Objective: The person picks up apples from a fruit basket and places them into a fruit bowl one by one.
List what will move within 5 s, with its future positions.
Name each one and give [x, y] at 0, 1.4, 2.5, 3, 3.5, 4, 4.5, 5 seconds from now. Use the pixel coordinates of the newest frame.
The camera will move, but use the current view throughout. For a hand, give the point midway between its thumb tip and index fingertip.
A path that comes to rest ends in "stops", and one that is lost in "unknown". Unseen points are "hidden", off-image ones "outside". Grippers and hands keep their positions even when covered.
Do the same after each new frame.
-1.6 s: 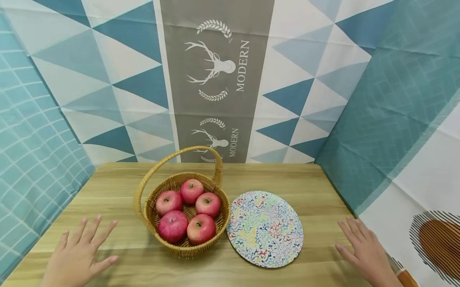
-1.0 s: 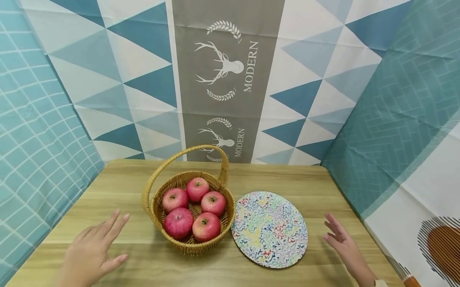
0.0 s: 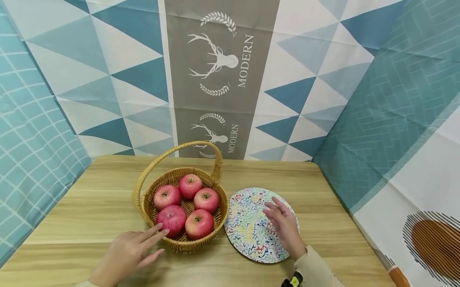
left hand: [160, 243] [169, 244] [167, 250] [169, 247] [168, 245] stops
right hand: [269, 205] [189, 211] [190, 219] [189, 223] stops

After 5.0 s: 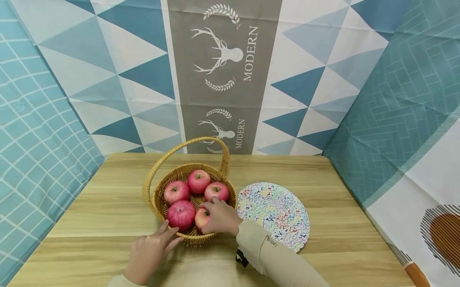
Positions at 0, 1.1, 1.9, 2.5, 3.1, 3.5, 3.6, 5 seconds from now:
red and yellow apple: [206, 219] [208, 212] [216, 206] [233, 200] [259, 192] [273, 193] [278, 194] [294, 205]
right hand: [196, 221] [199, 214] [206, 207] [222, 197] [250, 191] [266, 192] [270, 193] [288, 203]

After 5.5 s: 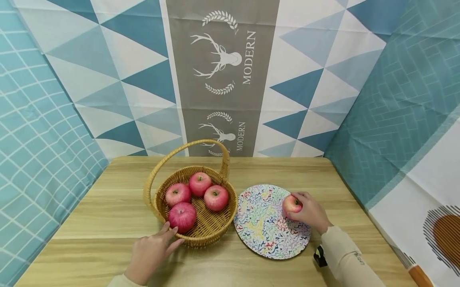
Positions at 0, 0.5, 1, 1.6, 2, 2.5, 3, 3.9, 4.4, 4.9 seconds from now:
right hand: [287, 204] [287, 206] [287, 205] [287, 196] [286, 190] [280, 186] [264, 186] [243, 194] [230, 200] [219, 204]

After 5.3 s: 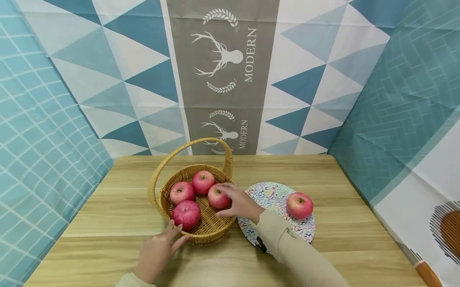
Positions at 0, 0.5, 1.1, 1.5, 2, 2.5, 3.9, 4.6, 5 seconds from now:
right hand: [210, 203] [202, 205] [190, 207] [187, 201] [184, 210] [182, 214] [178, 220] [180, 213] [180, 211]

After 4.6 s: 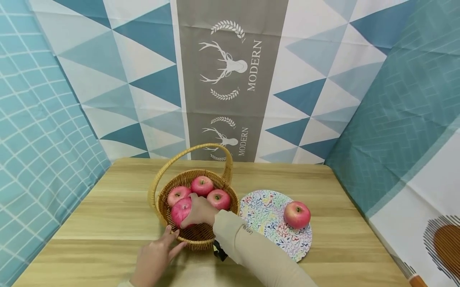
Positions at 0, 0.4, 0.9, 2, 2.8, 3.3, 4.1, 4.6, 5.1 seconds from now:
deep pink-red apple: [184, 212] [185, 211] [181, 209] [194, 203] [218, 195] [231, 193] [246, 192] [252, 189] [264, 184]
right hand: [179, 217] [179, 215] [174, 211] [190, 204] [213, 197] [225, 197] [241, 195] [249, 192] [260, 189]

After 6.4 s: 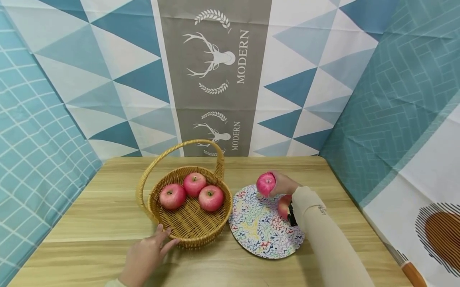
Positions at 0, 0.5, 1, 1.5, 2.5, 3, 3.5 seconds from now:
right hand: [264, 187] [259, 187] [259, 191] [262, 189] [240, 177] [231, 180] [224, 181]

